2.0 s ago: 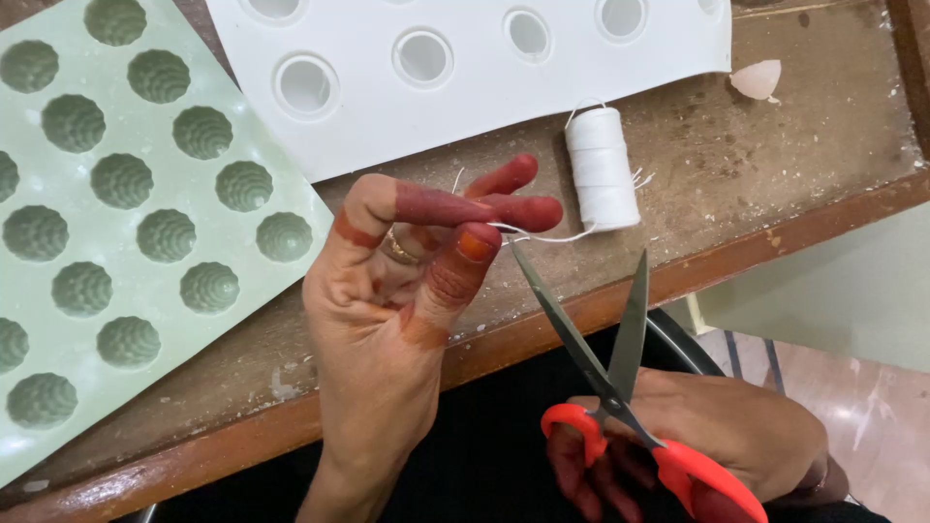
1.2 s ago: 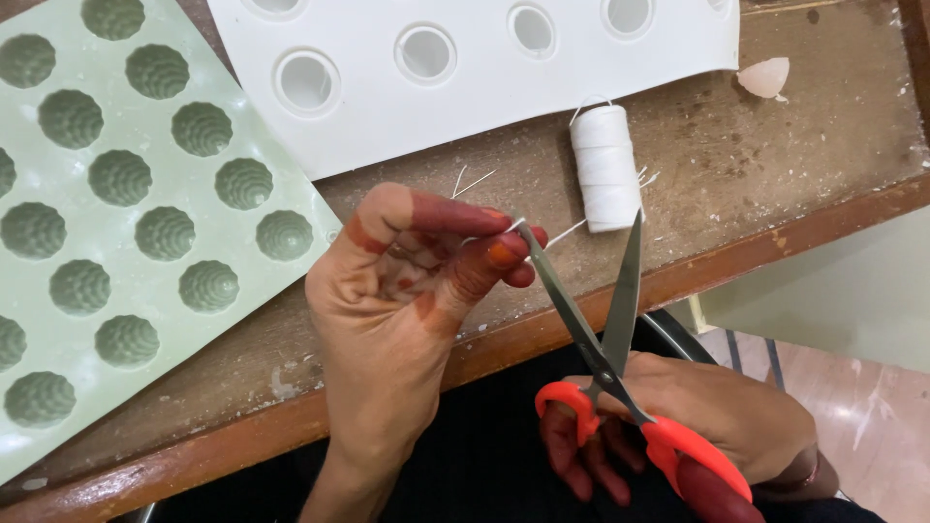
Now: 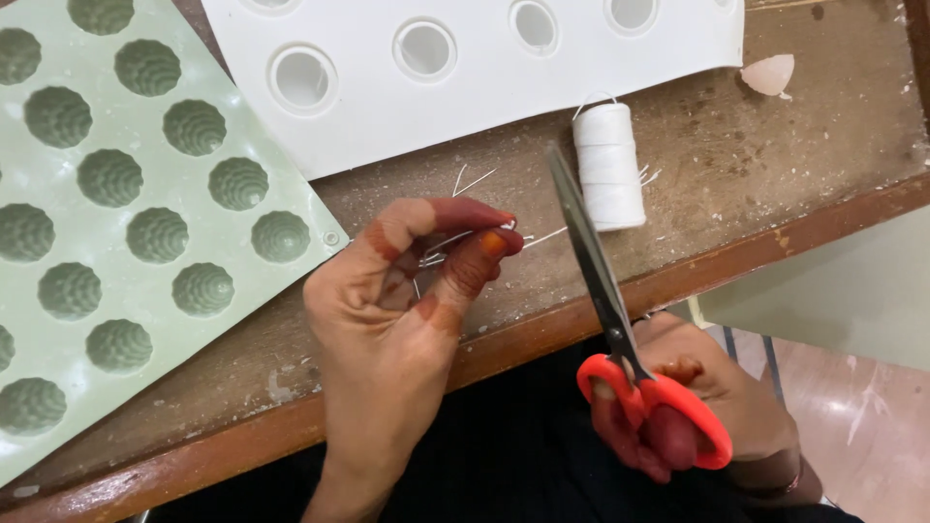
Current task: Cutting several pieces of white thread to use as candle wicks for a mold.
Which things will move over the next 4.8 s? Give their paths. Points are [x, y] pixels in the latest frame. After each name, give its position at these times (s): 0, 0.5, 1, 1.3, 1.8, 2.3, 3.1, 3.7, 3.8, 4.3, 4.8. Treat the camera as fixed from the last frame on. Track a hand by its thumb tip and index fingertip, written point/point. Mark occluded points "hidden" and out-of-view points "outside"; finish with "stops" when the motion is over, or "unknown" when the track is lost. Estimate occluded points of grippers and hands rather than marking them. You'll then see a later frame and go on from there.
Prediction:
orange-handled scissors: [618, 338] [626, 210] [741, 155] [793, 133] [692, 193] [687, 195] [712, 168] [753, 139] [739, 131] [655, 355] [619, 381]
spool of white thread: [609, 166] [609, 166] [609, 166] [609, 166] [609, 166] [609, 166] [718, 162] [697, 162] [686, 170] [725, 182] [741, 170]
short piece of white thread: [465, 235] [473, 213] [461, 222] [402, 192] stops
left hand: [498, 245]/[492, 221] [466, 241]/[467, 204] [471, 234]/[452, 202] [425, 235]/[448, 185] [545, 270]/[538, 251] [508, 270]/[487, 252] [512, 292]/[513, 248] [452, 251]/[434, 211] [430, 238]/[418, 208] [475, 243]/[444, 203] [488, 242]/[468, 204]
right hand: [678, 436]/[648, 439] [541, 276]/[542, 257] [584, 258]/[589, 245] [617, 244]/[631, 256] [570, 282]/[572, 247] [569, 275]/[571, 252] [555, 280]/[562, 250] [586, 263]/[595, 221] [606, 278]/[599, 216] [619, 434]/[569, 414] [588, 398]/[599, 473]

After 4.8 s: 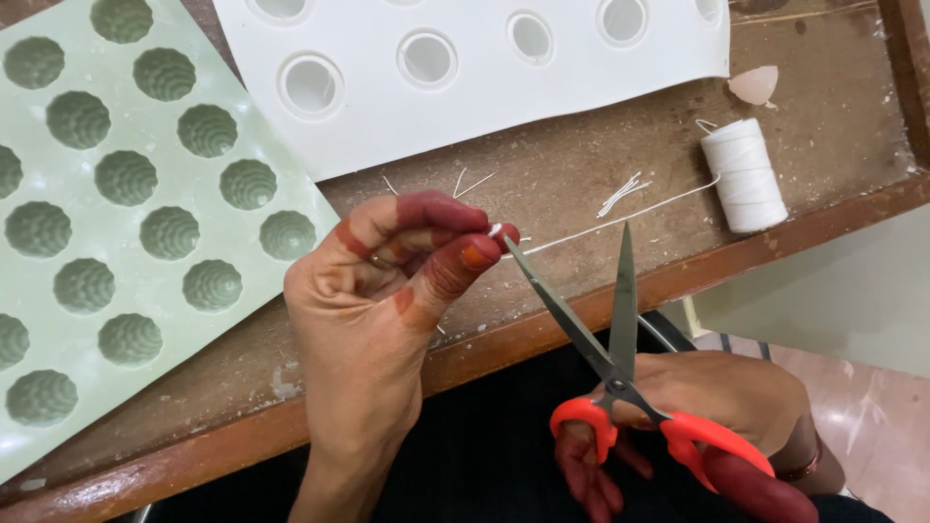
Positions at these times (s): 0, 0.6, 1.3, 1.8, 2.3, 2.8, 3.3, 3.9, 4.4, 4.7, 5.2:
orange-handled scissors: [618, 385] [616, 375] [571, 359] [568, 363] [569, 370] [606, 321] [687, 213] [830, 167] [764, 185] [722, 208] [708, 220]
spool of white thread: [744, 176] [744, 176] [744, 176] [744, 176] [744, 176] [744, 176] [744, 176] [744, 176] [744, 176] [744, 176] [718, 167]
short piece of white thread: hidden hidden hidden hidden hidden [472, 225] [468, 265] [443, 260] hidden hidden hidden
left hand: [489, 247]/[469, 210] [513, 265]/[498, 223] [490, 249]/[478, 214] [500, 254]/[491, 218] [509, 255]/[506, 226] [468, 241]/[466, 211] [452, 232]/[460, 206] [406, 251]/[431, 207] [471, 235]/[454, 206] [533, 294]/[507, 247] [488, 267]/[464, 244]
right hand: [588, 402]/[599, 477] [593, 410]/[597, 486] [620, 453]/[606, 458] [581, 482]/[588, 472] [575, 482]/[530, 461] [627, 464]/[607, 468] [563, 264]/[566, 240] [612, 236]/[615, 223] [589, 259]/[591, 236] [564, 274]/[566, 243] [550, 270]/[557, 239]

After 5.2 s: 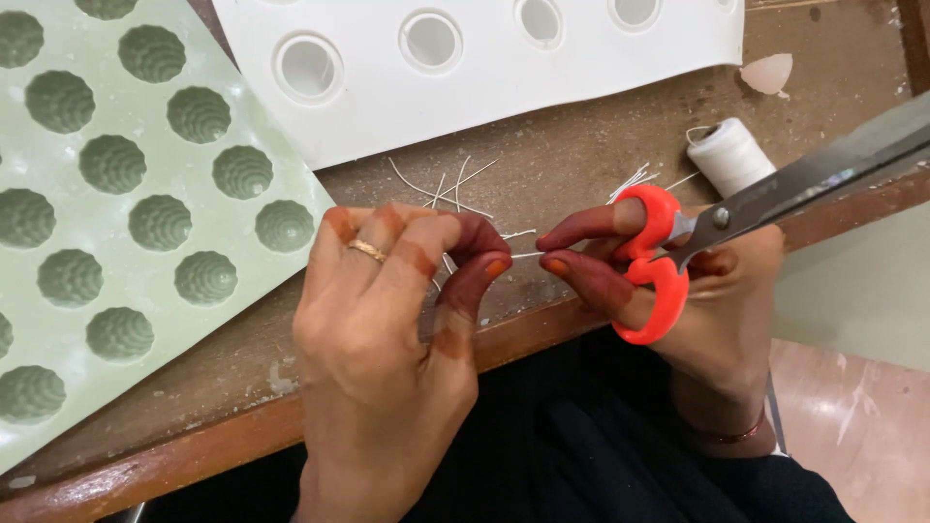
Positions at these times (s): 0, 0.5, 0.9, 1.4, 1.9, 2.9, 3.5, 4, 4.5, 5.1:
orange-handled scissors: [719, 218] [744, 198] [753, 184] [716, 188] [732, 162] [779, 177] [769, 104] [755, 98] [644, 334] [597, 366]
spool of white thread: [737, 164] [731, 155] [738, 133] [749, 127] stops
left hand: [495, 263]/[472, 239] [461, 257]/[447, 225] [493, 296]/[481, 263] [497, 261]/[493, 236] [478, 252]/[471, 244] [539, 265]/[502, 216] [490, 246]/[485, 207] [529, 279]/[532, 256] [488, 237]/[486, 205] [480, 231]/[479, 198]
right hand: [556, 267]/[563, 235] [548, 277]/[553, 254] [557, 277]/[557, 254] [548, 283]/[545, 261] [552, 272]/[557, 258] [569, 270]/[578, 263] [590, 233]/[591, 228] [578, 255]/[577, 242] [798, 461]/[602, 432] [648, 434]/[587, 441]

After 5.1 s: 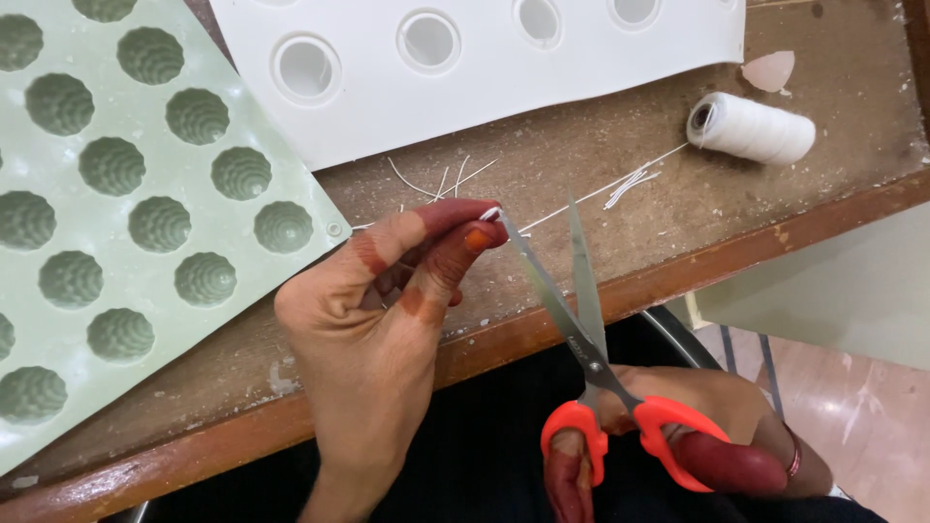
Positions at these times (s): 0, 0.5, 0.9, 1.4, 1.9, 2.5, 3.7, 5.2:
orange-handled scissors: [596, 368] [594, 370] [582, 357] [553, 346] [540, 350] [535, 339] [731, 156] [750, 181]
spool of white thread: [751, 129] [751, 129] [751, 129] [751, 129] [751, 129] [751, 129] [751, 129] [720, 130]
short piece of white thread: hidden hidden hidden hidden hidden [491, 227] [424, 219] hidden
left hand: [476, 235]/[475, 201] [481, 237]/[477, 199] [487, 246]/[487, 211] [486, 236]/[478, 206] [486, 244]/[484, 214] [478, 238]/[475, 221] [422, 231]/[402, 211] [430, 257]/[414, 228]
right hand: [647, 435]/[586, 442] [639, 454]/[584, 480] [609, 423]/[579, 436] [594, 450]/[575, 459] [562, 480]/[566, 461] [546, 448]/[550, 454] [571, 216]/[583, 190] [694, 329]/[576, 291]

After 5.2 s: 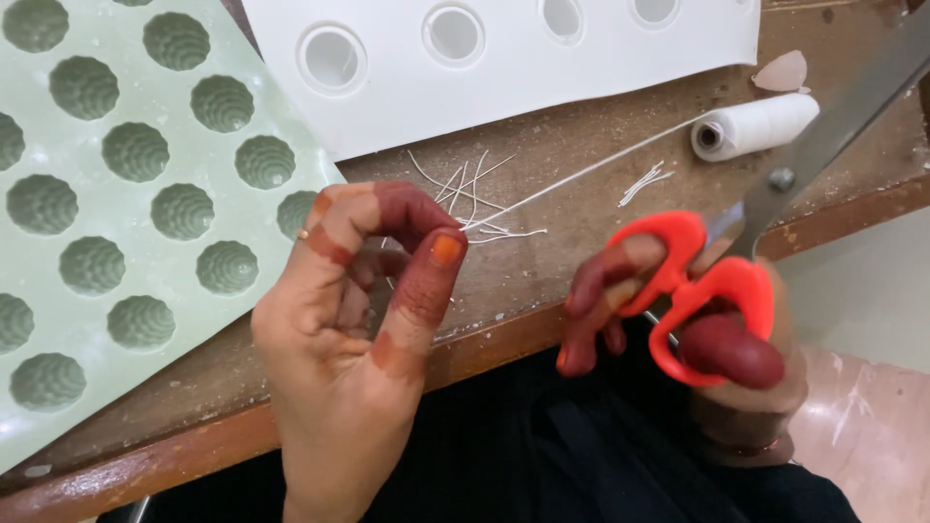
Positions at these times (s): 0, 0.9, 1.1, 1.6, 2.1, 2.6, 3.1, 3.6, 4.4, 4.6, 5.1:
orange-handled scissors: [780, 180] [618, 387] [609, 383] [604, 379] [612, 368] [608, 362] [575, 344] [587, 369] [570, 340] [593, 356] [803, 222]
left hand: [451, 249]/[435, 220] [490, 233]/[483, 215] [499, 241]/[486, 222] [524, 256]/[492, 247] [518, 257]/[501, 224] [529, 254]/[527, 217] [512, 239]/[502, 207] [538, 250]/[530, 222] [513, 234]/[504, 202] [531, 241]/[522, 210] [490, 219]/[488, 190]
right hand: [721, 327]/[593, 288] [606, 422]/[582, 485] [598, 411]/[580, 484] [613, 415]/[583, 477] [606, 394]/[587, 476] [603, 403]/[581, 461] [586, 430]/[598, 447] [588, 485]/[575, 453] [616, 449]/[598, 448] [570, 453]/[560, 454] [733, 340]/[636, 327]

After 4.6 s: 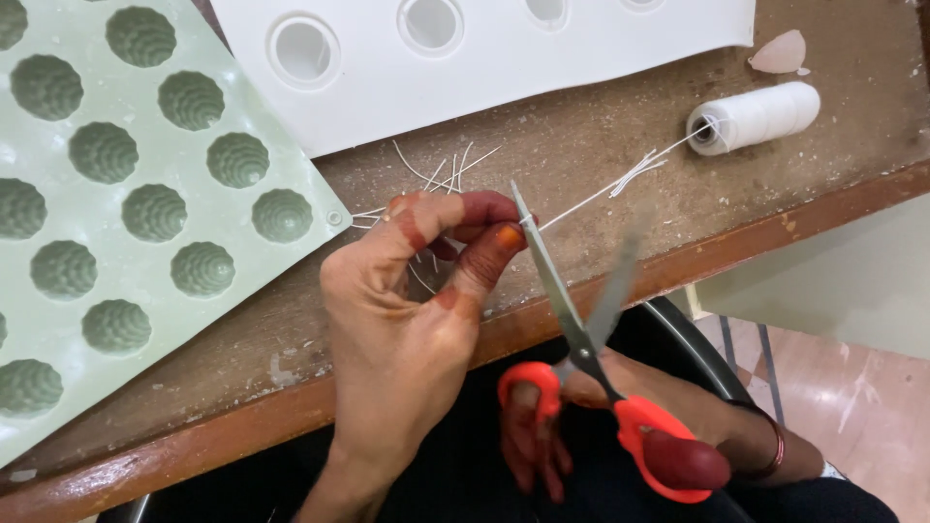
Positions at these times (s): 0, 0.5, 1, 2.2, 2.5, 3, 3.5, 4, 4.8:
orange-handled scissors: [584, 354] [793, 214] [668, 176] [741, 164] [741, 165] [738, 260] [664, 392] [662, 382] [628, 353]
spool of white thread: [753, 118] [753, 118] [753, 118] [737, 106] [722, 92] [688, 79] [727, 76] stops
left hand: [517, 240]/[507, 209] [474, 219]/[472, 190] [458, 217]/[460, 188] [531, 277]/[540, 252] [517, 280]/[499, 245] [470, 262]/[445, 241] [529, 257]/[497, 216] [535, 257]/[509, 222] [536, 258]/[531, 220]
right hand: [559, 454]/[554, 453] [724, 335]/[628, 324] [565, 228]/[588, 191] [586, 267]/[592, 259] [581, 269]/[577, 254] [729, 317]/[639, 358] [650, 401]/[619, 453] [614, 391]/[632, 468] [599, 349]/[585, 430]

